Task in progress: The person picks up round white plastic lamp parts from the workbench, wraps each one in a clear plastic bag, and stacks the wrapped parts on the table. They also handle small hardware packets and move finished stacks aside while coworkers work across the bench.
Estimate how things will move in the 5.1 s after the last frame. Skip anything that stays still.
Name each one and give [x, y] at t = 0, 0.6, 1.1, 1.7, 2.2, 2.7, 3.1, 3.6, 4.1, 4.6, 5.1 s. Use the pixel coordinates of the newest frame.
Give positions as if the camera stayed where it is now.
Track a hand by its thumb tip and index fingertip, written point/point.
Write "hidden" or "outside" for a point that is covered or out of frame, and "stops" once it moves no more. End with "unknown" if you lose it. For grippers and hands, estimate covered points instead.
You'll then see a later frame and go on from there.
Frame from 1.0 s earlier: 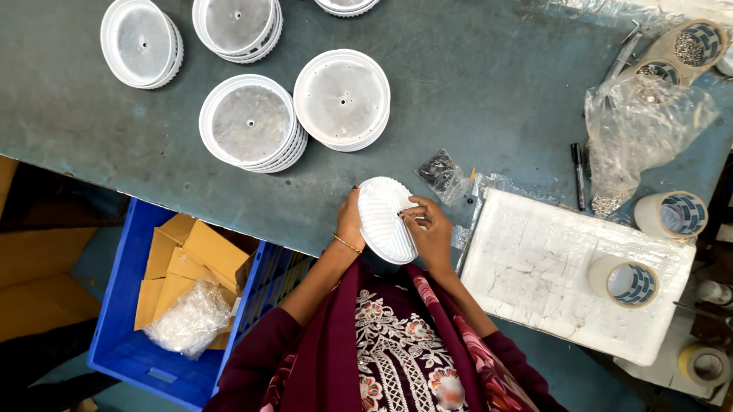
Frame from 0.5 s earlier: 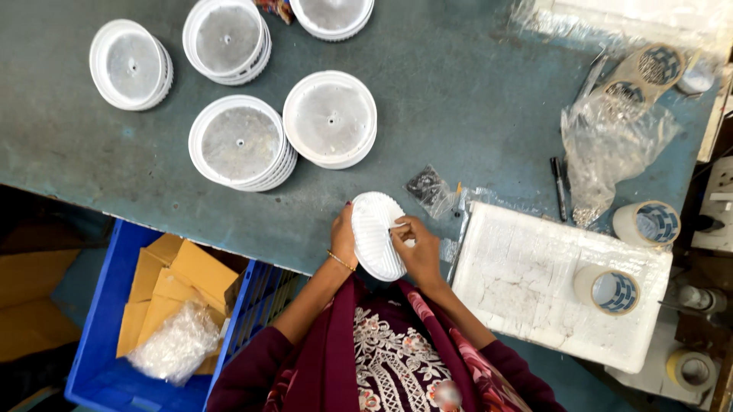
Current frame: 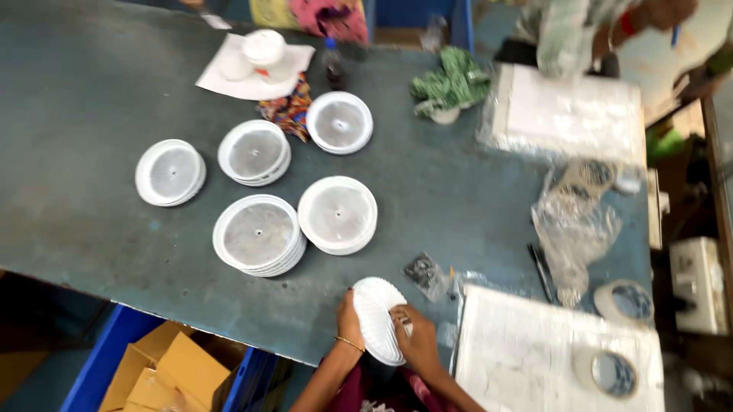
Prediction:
round white ribbed plastic lamp part: [380, 319] [388, 306] [393, 308] [380, 313] [219, 298] [154, 176] [161, 171] stops
round white ribbed plastic lamp part: [253, 150] [253, 150] [253, 150] [253, 150] [253, 150] [253, 150] [253, 150] [259, 154] [248, 137] [335, 289] [380, 312]
small thin metal tool: [400, 316] [402, 296] [407, 294] hidden hidden hidden hidden hidden hidden hidden [407, 313]
left hand: [349, 287]/[365, 285] [358, 263]/[373, 264] [360, 270]/[374, 278] [362, 264]/[371, 271] [221, 282]/[232, 282] [206, 168]/[200, 173] [213, 168]/[201, 168] [303, 173]/[294, 164] [238, 116]/[240, 119] [297, 264]/[308, 261] [351, 283]/[360, 295]
right hand: [396, 318]/[395, 310] [398, 301]/[395, 281] [405, 299]/[402, 287] [394, 306]/[388, 291] [362, 305]/[357, 298] [367, 311]/[367, 307] [373, 321]/[375, 317] [373, 328]/[376, 322] [365, 333]/[367, 326] [455, 304]/[459, 296] [402, 315]/[400, 306]

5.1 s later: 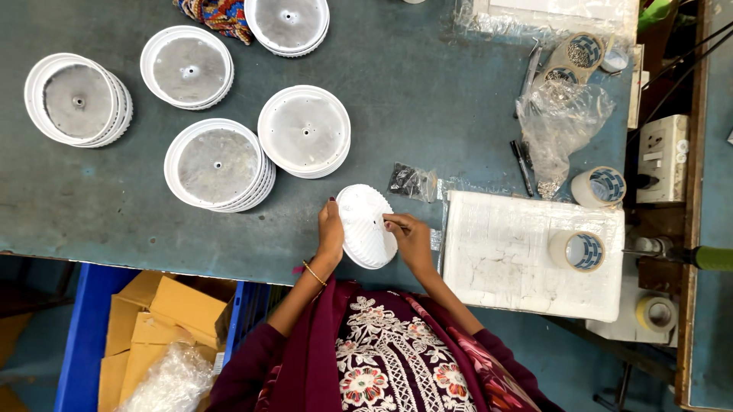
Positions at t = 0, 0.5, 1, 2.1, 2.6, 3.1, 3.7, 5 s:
round white ribbed plastic lamp part: [366, 225] [366, 226] [366, 226] [363, 232] [360, 234] [358, 232] [301, 220] [76, 101]
small thin metal tool: [394, 223] [390, 223] [382, 221] [381, 226] [375, 228] hidden hidden hidden
left hand: [333, 201]/[344, 212] [333, 201]/[348, 209] [334, 203]/[346, 213] [340, 189]/[351, 198] [336, 193]/[348, 201] [337, 190]/[348, 198] [315, 190]/[323, 189] [135, 89]/[122, 98]
right hand: [390, 225]/[386, 217] [382, 223]/[386, 196] [378, 226]/[381, 201] [375, 232]/[374, 193] [371, 234]/[372, 192] [381, 245]/[378, 202] [389, 204]/[381, 200] [375, 243]/[371, 239]

